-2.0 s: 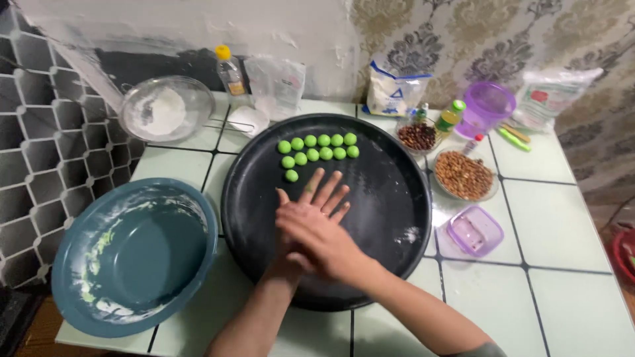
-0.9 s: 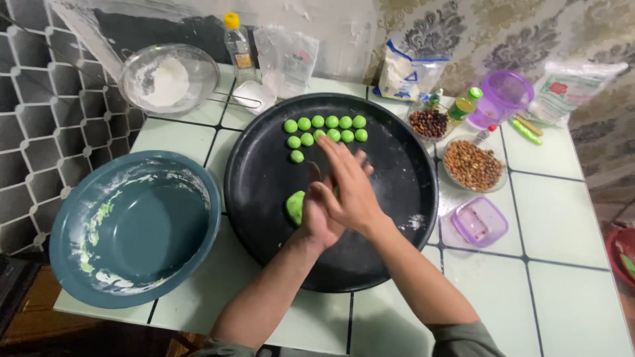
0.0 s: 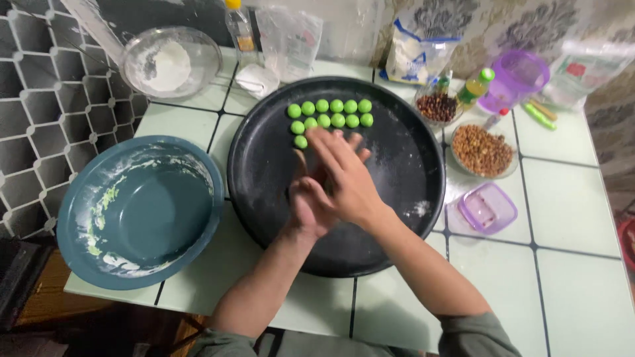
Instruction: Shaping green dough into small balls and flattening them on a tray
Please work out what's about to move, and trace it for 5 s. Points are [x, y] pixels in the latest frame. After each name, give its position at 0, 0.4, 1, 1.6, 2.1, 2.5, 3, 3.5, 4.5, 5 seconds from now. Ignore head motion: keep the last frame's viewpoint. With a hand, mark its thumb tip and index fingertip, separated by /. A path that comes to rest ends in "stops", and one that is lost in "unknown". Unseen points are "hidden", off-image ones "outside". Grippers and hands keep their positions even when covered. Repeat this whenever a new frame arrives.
left hand: [292, 152]/[338, 132] [294, 170]/[347, 139] [306, 161]/[349, 145] [318, 182]/[336, 144] [325, 148]/[351, 132] [353, 154]/[356, 139] [316, 143]/[359, 130] [328, 138]/[372, 131] [317, 145]/[340, 114] [304, 153]/[338, 124]
right hand: [300, 190]/[299, 149] [292, 209]/[286, 170] [290, 219]/[289, 176] [308, 206]/[312, 162] [318, 181]/[322, 145] [318, 192]/[321, 152] [316, 187]/[319, 146] [326, 182]/[331, 138] [315, 197]/[309, 153] [306, 200]/[305, 152]

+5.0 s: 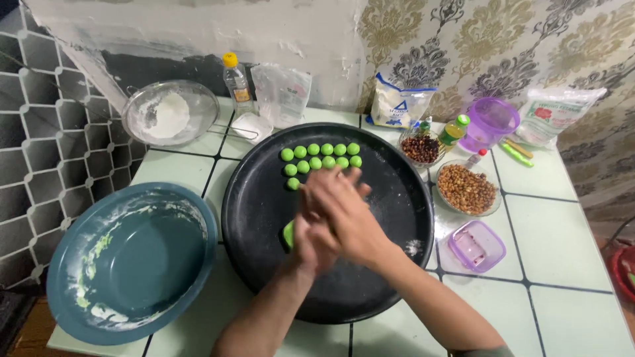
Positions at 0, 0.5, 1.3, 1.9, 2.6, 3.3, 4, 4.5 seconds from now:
left hand: [296, 198]/[326, 170] [310, 195]/[347, 174] [306, 186]/[347, 169] [313, 189]/[344, 166] [298, 180]/[329, 158] [290, 188]/[333, 168] [294, 194]/[337, 175] [307, 197]/[342, 179]
right hand: [298, 246]/[296, 199] [296, 257]/[297, 205] [306, 225]/[310, 182] [310, 210]/[314, 171] [293, 226]/[293, 185] [350, 200]/[354, 156] [314, 240]/[311, 191] [300, 248]/[297, 208]

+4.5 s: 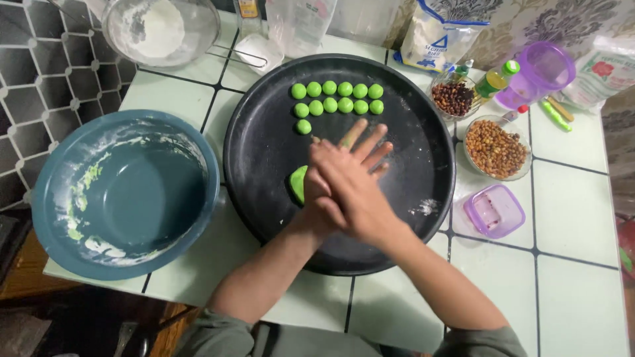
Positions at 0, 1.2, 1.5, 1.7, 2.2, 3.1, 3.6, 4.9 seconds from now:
small green dough ball: hidden [346, 187] [347, 191] hidden hidden [355, 196] [347, 193] [359, 202]
left hand: [324, 144]/[366, 126] [311, 132]/[356, 109] [305, 135]/[357, 110] [304, 131]/[362, 111] [311, 139]/[367, 115] [316, 140]/[374, 119] [309, 137]/[367, 112] [336, 140]/[368, 118]
right hand: [314, 201]/[315, 155] [321, 193]/[341, 135] [308, 207]/[326, 140] [306, 206]/[327, 139] [315, 187]/[337, 128] [358, 200]/[357, 146] [377, 180]/[363, 131] [343, 191]/[346, 157]

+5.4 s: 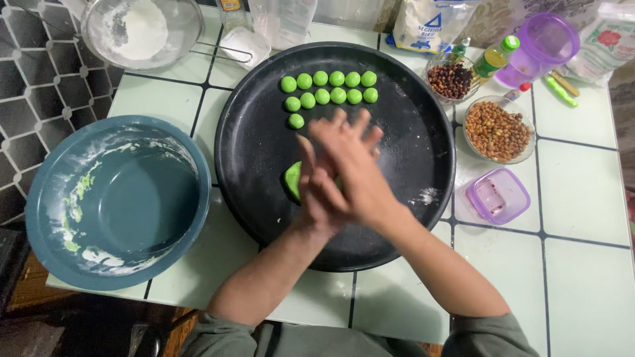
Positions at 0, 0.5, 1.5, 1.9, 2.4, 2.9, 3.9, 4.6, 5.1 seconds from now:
small green dough ball: [338, 183] [341, 179] [340, 180] [341, 181] [344, 182] [345, 186] [339, 201] [316, 117] [312, 119]
left hand: [304, 133]/[344, 107] [316, 141]/[363, 114] [291, 128]/[350, 96] [289, 125]/[350, 87] [292, 126]/[350, 89] [297, 128]/[355, 93] [308, 142]/[351, 131] [350, 224]/[356, 216] [348, 224]/[354, 214]
right hand: [308, 184]/[311, 131] [314, 187]/[322, 130] [402, 184]/[398, 116] [357, 224]/[390, 152] [353, 219]/[393, 158] [373, 196]/[378, 156] [340, 211]/[331, 193] [314, 122]/[312, 107] [311, 125]/[307, 109]

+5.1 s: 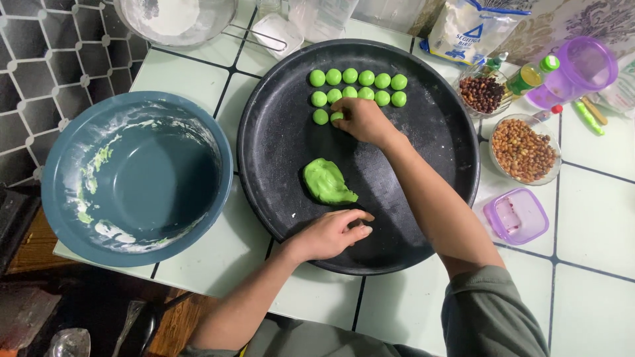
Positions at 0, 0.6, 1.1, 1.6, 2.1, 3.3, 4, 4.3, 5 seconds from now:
left hand: [367, 230]/[372, 220] [365, 231]/[372, 221] [367, 234]/[375, 223] [343, 185]/[351, 157] [341, 204]/[346, 186] [351, 203]/[354, 171] [349, 198]/[351, 183] [339, 193]/[345, 191] [352, 187]/[347, 190]
right hand: [336, 124]/[333, 108] [345, 109]/[339, 95] [353, 124]/[335, 100] [359, 202]/[359, 169] [347, 206]/[353, 194] [351, 197]/[347, 186] [357, 197]/[357, 179] [353, 205]/[351, 188] [363, 192]/[357, 185]

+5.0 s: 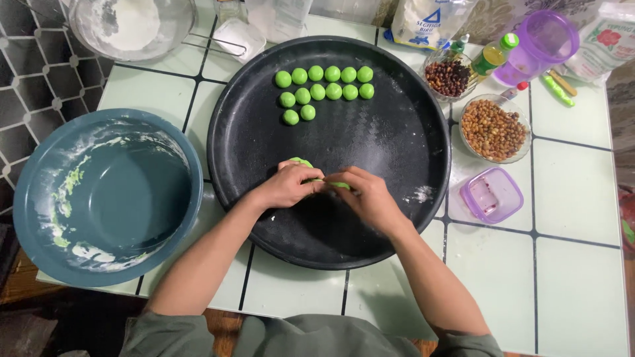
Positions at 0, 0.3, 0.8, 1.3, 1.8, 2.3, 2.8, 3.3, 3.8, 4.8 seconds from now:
small piece of green dough: [339, 185] [353, 182] hidden hidden hidden hidden [374, 200] [372, 200] [358, 176] [356, 154]
left hand: [327, 184]/[323, 187] [331, 191]/[331, 191] [346, 121]/[373, 122] [354, 132]/[404, 125] [349, 143]/[404, 135] [362, 178]/[402, 171] [371, 200]/[383, 180] [366, 203]/[365, 202] [366, 185]/[359, 167] [357, 152]/[354, 148]
right hand: [334, 187]/[327, 181] [363, 179]/[359, 169] [370, 204]/[383, 162] [321, 231]/[341, 157] [313, 254]/[332, 186] [349, 236]/[365, 175] [370, 210]/[378, 190] [385, 203]/[383, 188] [370, 186]/[372, 155] [367, 149]/[362, 136]

